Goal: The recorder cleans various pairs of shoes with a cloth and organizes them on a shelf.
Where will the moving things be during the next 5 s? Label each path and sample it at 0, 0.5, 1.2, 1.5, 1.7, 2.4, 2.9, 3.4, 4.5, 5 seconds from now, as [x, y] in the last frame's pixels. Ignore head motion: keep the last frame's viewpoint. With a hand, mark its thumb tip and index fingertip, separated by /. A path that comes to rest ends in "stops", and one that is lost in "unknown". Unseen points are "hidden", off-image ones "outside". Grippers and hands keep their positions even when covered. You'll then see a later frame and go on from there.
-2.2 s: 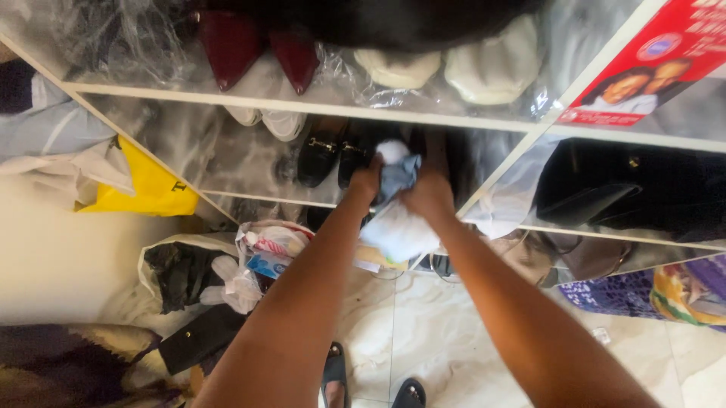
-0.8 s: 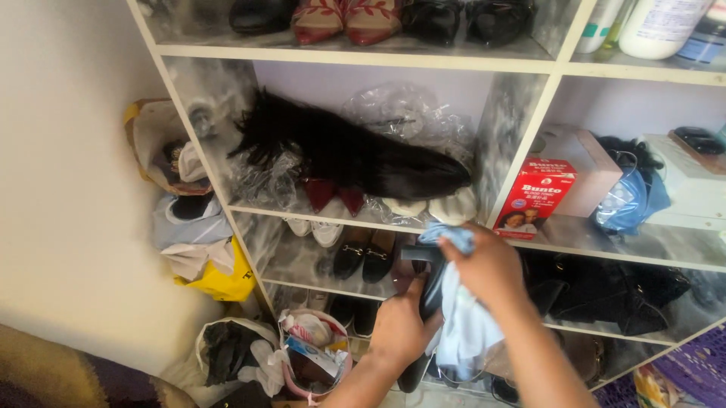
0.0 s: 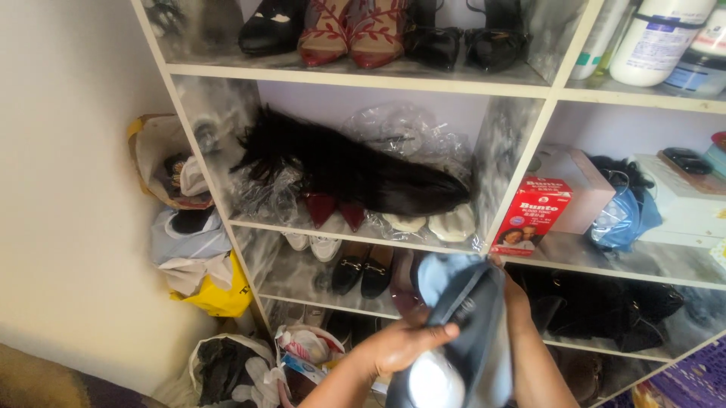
black block-heel pump with white stuffing: [454, 340] [421, 307] [420, 299] [416, 296] [410, 288] [385, 248] [412, 217] [453, 170] [442, 181] [399, 199]
light blue cloth: [482, 317] [477, 325] [482, 291] [452, 291] [447, 286] [433, 290] [444, 291] [446, 266] [444, 268] [429, 291]
left hand: [452, 324]/[455, 316] [417, 268]/[438, 288] [411, 256]/[422, 268] [412, 257]/[413, 273] [402, 246]/[412, 259] [366, 219]/[373, 222] [387, 200]/[418, 209] [448, 197]/[467, 199] [430, 220]/[444, 224] [374, 200]/[394, 197]
right hand: [500, 266]/[480, 265] [501, 245]/[484, 252] [514, 225]/[505, 222] [446, 256]/[446, 247] [434, 271]/[439, 253] [403, 321]/[428, 270] [424, 309]/[438, 274] [420, 243]/[435, 196] [409, 270]/[422, 223] [437, 332]/[417, 286]

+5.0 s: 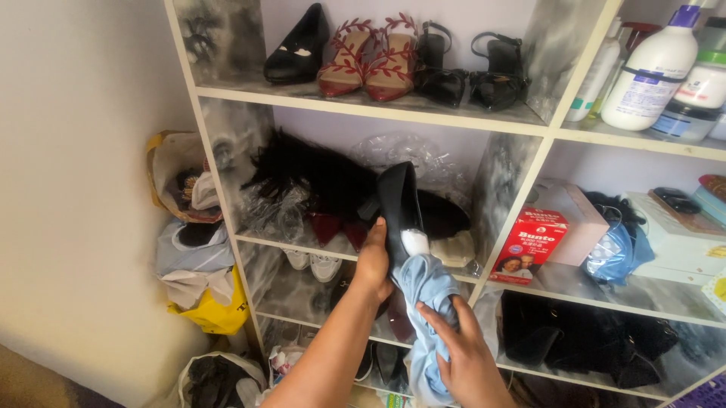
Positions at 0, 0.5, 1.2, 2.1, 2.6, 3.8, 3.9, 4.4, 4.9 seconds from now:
black block-heel pump with white stuffing: [403, 221] [423, 260] [425, 294] [457, 314] [445, 300] [399, 239] [404, 244] [404, 235] [294, 141]
light blue cloth: [429, 312] [502, 280] [461, 243] [461, 255] [486, 291] [435, 299] [439, 311] [431, 319] hidden
left hand: [380, 221]/[398, 219] [415, 238]/[406, 224] [432, 271]/[423, 244] [438, 294]/[449, 284] [421, 264]/[443, 280] [378, 230]/[383, 225] [383, 236]/[389, 240] [419, 256]/[382, 232] [316, 167]/[268, 126]
right hand: [436, 354]/[418, 305] [513, 277]/[515, 236] [481, 255]/[440, 227] [507, 220]/[468, 227] [502, 233]/[488, 221] [423, 325]/[432, 282] [430, 328]/[432, 290] [432, 347]/[418, 333] unknown

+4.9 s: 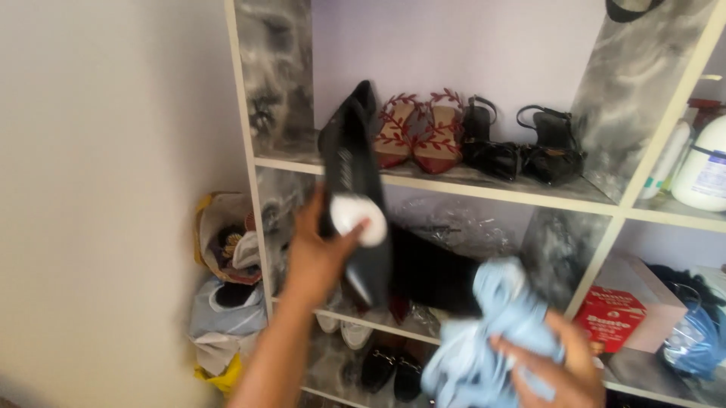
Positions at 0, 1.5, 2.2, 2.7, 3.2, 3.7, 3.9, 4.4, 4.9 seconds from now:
black block-heel pump with white stuffing: [355, 204] [320, 105] [323, 101] [313, 131] [313, 131] hidden hidden hidden hidden
light blue cloth: hidden [498, 185] [498, 183] [493, 284] [445, 383] outside outside [458, 394] [441, 366]
left hand: [369, 227]/[321, 184] [358, 134]/[350, 121] [345, 122]/[337, 113] [347, 196]/[336, 174] outside/[427, 386] outside/[430, 395] outside/[430, 405] [437, 402]/[423, 384] [449, 390]/[446, 375]

